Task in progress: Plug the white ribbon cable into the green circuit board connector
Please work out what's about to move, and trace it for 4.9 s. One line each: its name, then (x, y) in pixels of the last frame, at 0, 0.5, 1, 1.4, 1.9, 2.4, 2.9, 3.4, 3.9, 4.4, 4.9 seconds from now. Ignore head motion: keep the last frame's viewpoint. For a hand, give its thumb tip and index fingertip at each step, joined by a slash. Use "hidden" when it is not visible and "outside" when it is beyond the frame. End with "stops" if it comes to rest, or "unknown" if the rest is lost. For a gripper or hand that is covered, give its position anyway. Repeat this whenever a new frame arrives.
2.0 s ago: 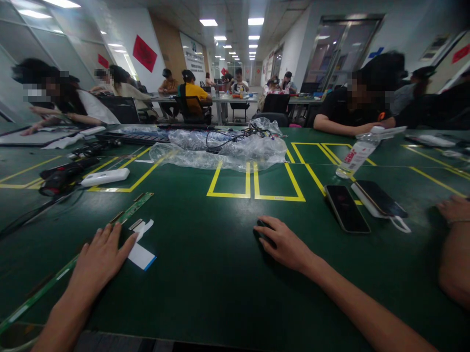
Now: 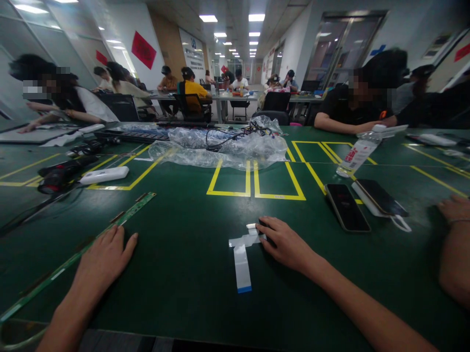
white ribbon cable: (240, 256) (240, 256) (243, 258) (242, 258) (234, 256) (234, 256) (235, 256) (234, 255) (220, 266) (130, 254) (139, 253)
long green circuit board: (99, 240) (124, 236) (221, 220) (222, 221) (220, 223) (219, 224) (219, 225) (219, 223) (201, 232) (97, 242) (94, 242)
left hand: (136, 236)/(125, 231) (157, 237)/(150, 224) (240, 231)/(243, 226) (242, 229)/(245, 225) (241, 227)/(243, 226) (240, 227)/(243, 228) (240, 227)/(242, 228) (240, 227)/(243, 227) (223, 245)/(230, 230) (121, 243)/(113, 237) (141, 238)/(137, 232)
right hand: (263, 241)/(254, 226) (264, 242)/(256, 226) (263, 245)/(254, 227) (260, 246)/(253, 225) (254, 250)/(249, 225) (253, 248)/(248, 225) (252, 246)/(248, 224) (253, 246)/(249, 223) (261, 241)/(253, 223) stops

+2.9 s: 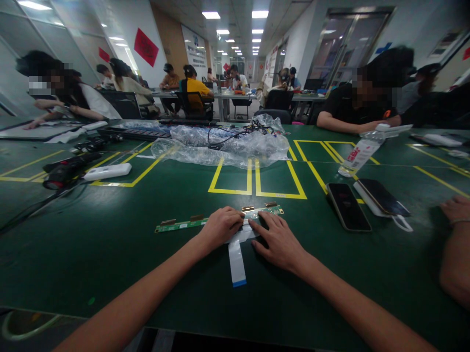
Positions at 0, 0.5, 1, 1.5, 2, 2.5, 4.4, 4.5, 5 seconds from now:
white ribbon cable: (236, 251) (236, 250) (221, 260) (133, 248) (142, 247) (241, 249) stops
long green circuit board: (221, 220) (221, 218) (203, 226) (102, 235) (99, 235) (99, 235) (116, 237) (132, 238) (225, 216)
left hand: (241, 223)/(243, 224) (241, 223)/(244, 223) (225, 240)/(231, 226) (125, 236)/(117, 231) (144, 232)/(140, 226) (245, 230)/(248, 217) (151, 240)/(141, 227) (168, 242)/(161, 226) (242, 228)/(249, 223)
right hand: (253, 242)/(250, 220) (254, 241)/(250, 219) (262, 236)/(254, 219) (264, 237)/(255, 223) (264, 237)/(255, 223) (265, 237)/(256, 221) (264, 239)/(255, 223) stops

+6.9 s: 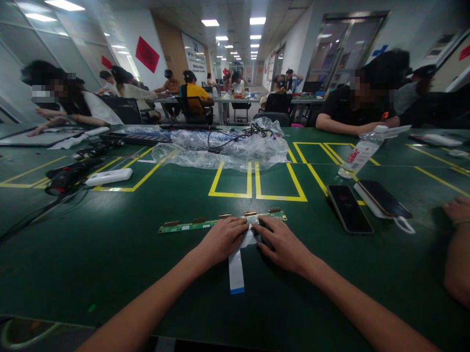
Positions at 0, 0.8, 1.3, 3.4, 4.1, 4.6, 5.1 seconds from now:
white ribbon cable: (236, 258) (137, 251) (155, 256) (242, 261) (245, 263) (243, 261) (238, 259)
long green circuit board: (224, 223) (108, 242) (107, 242) (108, 241) (225, 224) stops
left hand: (244, 236)/(252, 227) (133, 239)/(122, 229) (160, 240)/(156, 228) (142, 239)/(133, 227) (246, 235)/(251, 224) (244, 231)/(251, 227) (243, 230)/(250, 227)

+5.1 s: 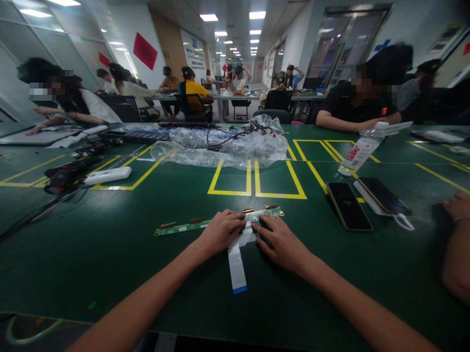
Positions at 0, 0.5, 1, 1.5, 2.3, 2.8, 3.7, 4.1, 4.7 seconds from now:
white ribbon cable: (236, 256) (235, 257) (235, 256) (235, 255) (234, 257) (234, 256) (232, 255) (231, 255) (204, 265)
long green circuit board: (221, 222) (221, 222) (220, 222) (221, 223) (218, 223) (220, 223) (216, 225) (214, 223) (188, 232)
left hand: (241, 228)/(249, 224) (241, 227)/(249, 224) (242, 226)/(248, 225) (242, 226)/(249, 225) (240, 227)/(249, 225) (238, 229)/(244, 225) (238, 227)/(241, 228) (237, 227)/(241, 227) (214, 241)/(219, 228)
right hand: (259, 241)/(252, 225) (259, 242)/(251, 225) (259, 241)/(251, 225) (259, 241)/(252, 225) (257, 243)/(250, 225) (258, 243)/(250, 225) (257, 243)/(250, 225) (257, 242)/(249, 225) (265, 233)/(262, 233)

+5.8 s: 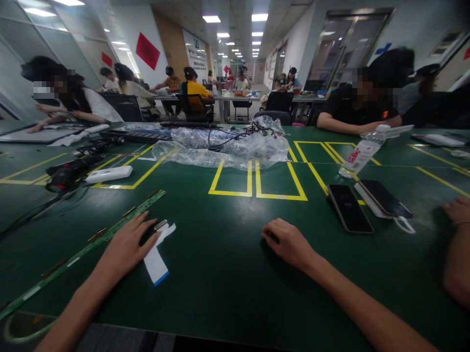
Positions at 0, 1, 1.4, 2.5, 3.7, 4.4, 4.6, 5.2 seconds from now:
white ribbon cable: (153, 254) (238, 256) (238, 257) (238, 257) (233, 256) (221, 265) (190, 263) (138, 255)
long green circuit board: (109, 235) (109, 235) (109, 235) (206, 219) (222, 223) (208, 228) (174, 232) (109, 236)
left hand: (159, 234)/(158, 220) (249, 235)/(255, 225) (237, 230)/(238, 214) (227, 234)/(231, 219) (242, 227)/(242, 230) (231, 243)/(235, 228) (198, 241)/(201, 227) (137, 235)/(130, 221)
right hand: (266, 236)/(264, 236) (260, 245)/(255, 225) (257, 248)/(255, 226) (258, 249)/(254, 226) (253, 252)/(250, 226) (262, 240)/(254, 231) (264, 237)/(260, 236) (264, 239)/(262, 239)

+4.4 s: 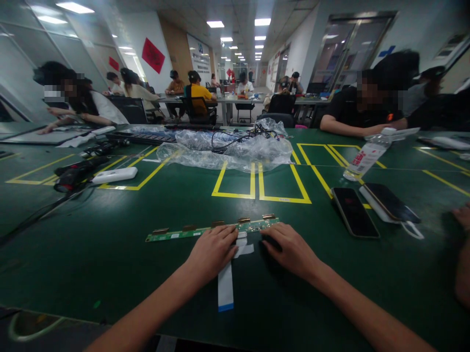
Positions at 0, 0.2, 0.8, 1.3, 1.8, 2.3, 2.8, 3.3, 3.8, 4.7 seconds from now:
white ribbon cable: (226, 269) (195, 265) (143, 256) (199, 260) (245, 257) stops
long green circuit board: (214, 231) (180, 235) (116, 238) (119, 233) (119, 233) (119, 233) (119, 233) (119, 233) (160, 229) (235, 220)
left hand: (236, 246)/(239, 231) (202, 243)/(205, 230) (142, 237)/(135, 223) (211, 239)/(212, 224) (256, 235)/(257, 222) (256, 237)/(257, 223) (253, 237)/(256, 224) (197, 222)/(193, 210) unknown
right hand: (267, 243)/(259, 234) (269, 241)/(265, 240) (269, 243)/(267, 243) (268, 241)/(263, 237) (267, 241)/(261, 225) stops

